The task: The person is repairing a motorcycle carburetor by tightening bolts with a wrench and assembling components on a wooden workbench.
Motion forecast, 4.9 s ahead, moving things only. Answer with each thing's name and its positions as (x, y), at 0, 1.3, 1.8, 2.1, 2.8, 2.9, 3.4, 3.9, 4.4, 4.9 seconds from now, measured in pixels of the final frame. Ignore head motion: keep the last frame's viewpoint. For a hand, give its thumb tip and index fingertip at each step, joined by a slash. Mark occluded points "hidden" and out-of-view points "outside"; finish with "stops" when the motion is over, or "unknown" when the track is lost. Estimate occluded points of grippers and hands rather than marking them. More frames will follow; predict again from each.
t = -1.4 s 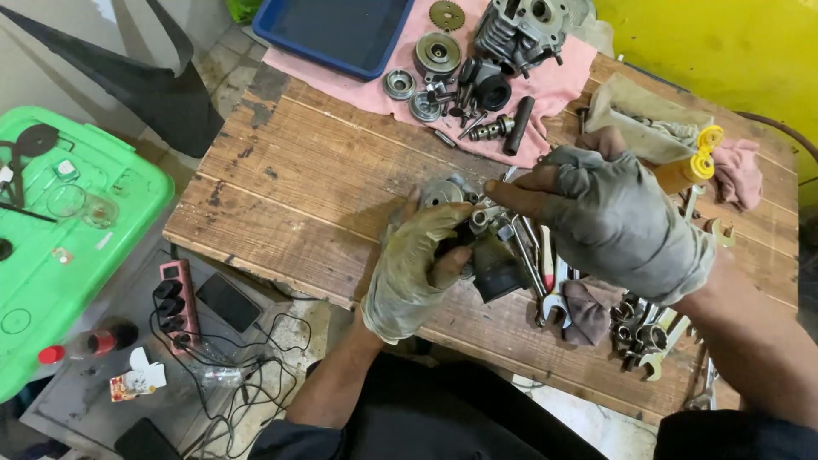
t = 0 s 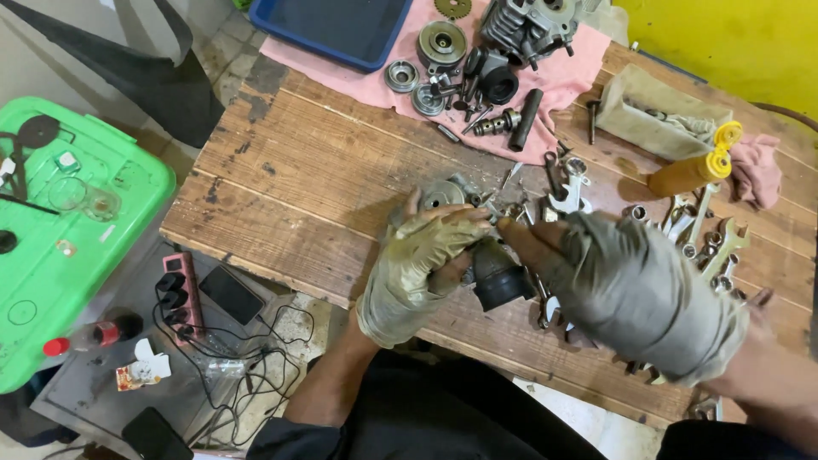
small silver ring wrench: (502, 238) (504, 240) (503, 215) (498, 213) (520, 203) (510, 215) (498, 216) (503, 231) (500, 216) (491, 211)
left hand: (472, 256)/(490, 225) (462, 270)/(491, 227) (469, 250)/(477, 225) (468, 247)/(482, 234) (467, 247)/(475, 221) (467, 251)/(473, 225) (464, 246)/(479, 231) (466, 254)/(474, 216) (462, 248)/(472, 222) (463, 244)/(475, 231)
right hand: (520, 265)/(525, 262) (552, 257)/(501, 211) (556, 186)/(490, 190) (500, 201)/(525, 207) (528, 186)/(584, 254) (515, 200)/(567, 245) (535, 198)/(484, 203) (468, 203)/(443, 169) (553, 207)/(496, 196) (563, 184)/(496, 190)

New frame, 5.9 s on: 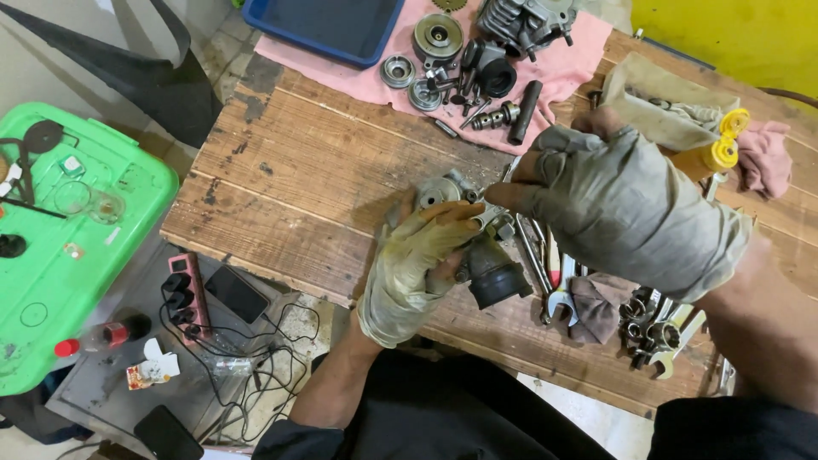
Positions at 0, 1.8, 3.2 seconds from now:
small silver ring wrench: (493, 211) (485, 208) (497, 236)
right hand: (530, 193)/(487, 189) (502, 192)/(486, 183) (517, 224)/(541, 272)

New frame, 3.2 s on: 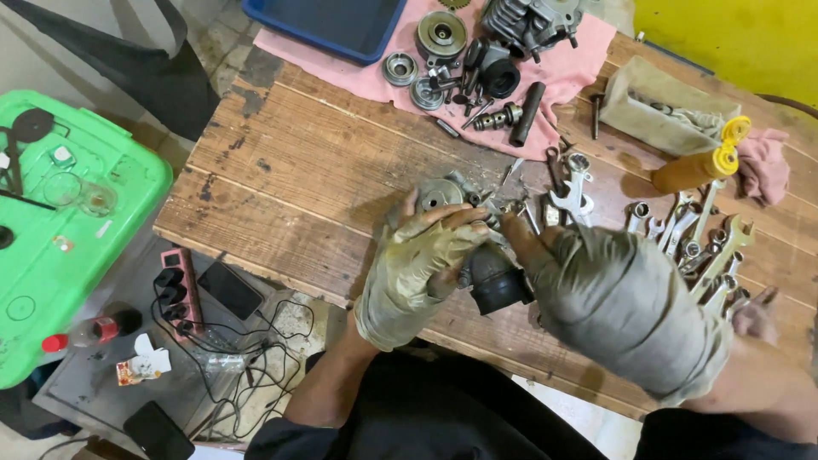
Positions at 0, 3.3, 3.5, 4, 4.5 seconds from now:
small silver ring wrench: (501, 239) (519, 205) (505, 209) (501, 208) (523, 206)
left hand: (468, 257)/(488, 226) (461, 244)/(470, 221) (463, 247)/(476, 221) (465, 238)/(479, 226) (456, 239)/(471, 220)
right hand: (522, 228)/(545, 277) (580, 178)/(525, 181) (519, 206)/(510, 191) (528, 186)/(510, 193) (548, 177)/(570, 227)

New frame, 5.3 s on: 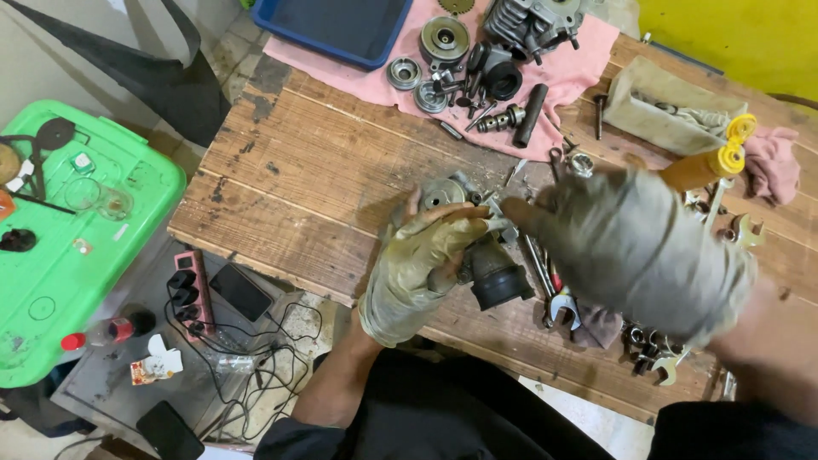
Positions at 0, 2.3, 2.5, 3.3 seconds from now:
small silver ring wrench: (502, 224) (487, 205) (481, 211) (503, 208)
right hand: (522, 196)/(550, 252) (579, 107)/(590, 109) (500, 191)/(482, 161) (528, 202)/(505, 188)

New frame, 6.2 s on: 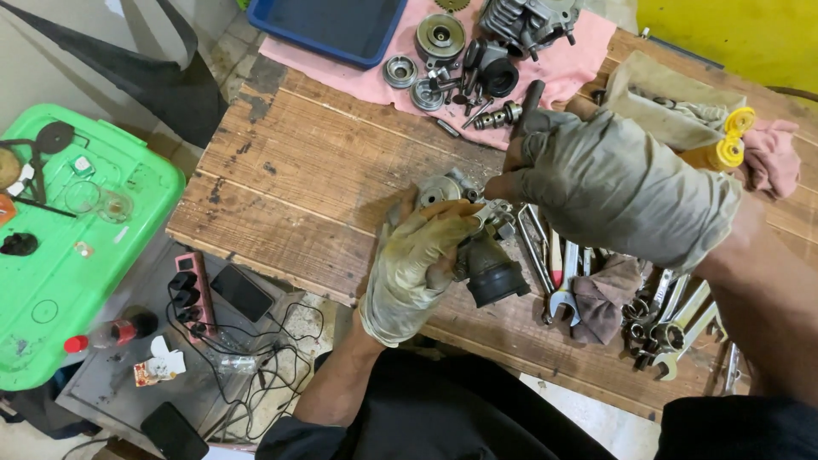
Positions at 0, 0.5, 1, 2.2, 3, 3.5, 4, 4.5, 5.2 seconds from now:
small silver ring wrench: (493, 208) (505, 225) (494, 209) (497, 208) (511, 205) (494, 208) (500, 233) (498, 211) (505, 220)
right hand: (506, 188)/(489, 187) (529, 239)/(545, 252) (537, 190)/(486, 187) (530, 188)/(488, 185) (527, 196)/(538, 202) (512, 184)/(510, 187) (524, 217)/(541, 259) (545, 190)/(494, 186) (551, 248)/(507, 214)

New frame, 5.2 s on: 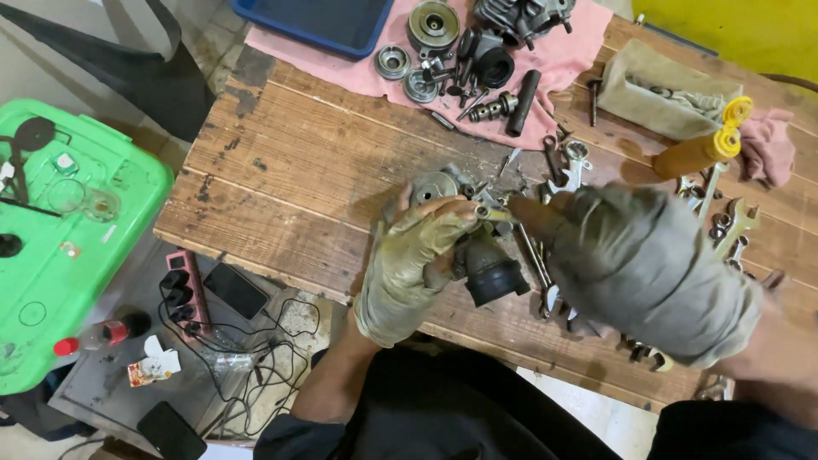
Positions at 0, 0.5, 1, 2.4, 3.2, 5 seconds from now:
small silver ring wrench: (504, 216) (493, 205) (494, 207) (497, 233) (491, 207) (507, 206)
right hand: (551, 244)/(506, 210) (513, 196)/(498, 177) (532, 185)/(515, 199) (550, 247)/(509, 204) (542, 172)/(482, 182) (536, 195)/(553, 180)

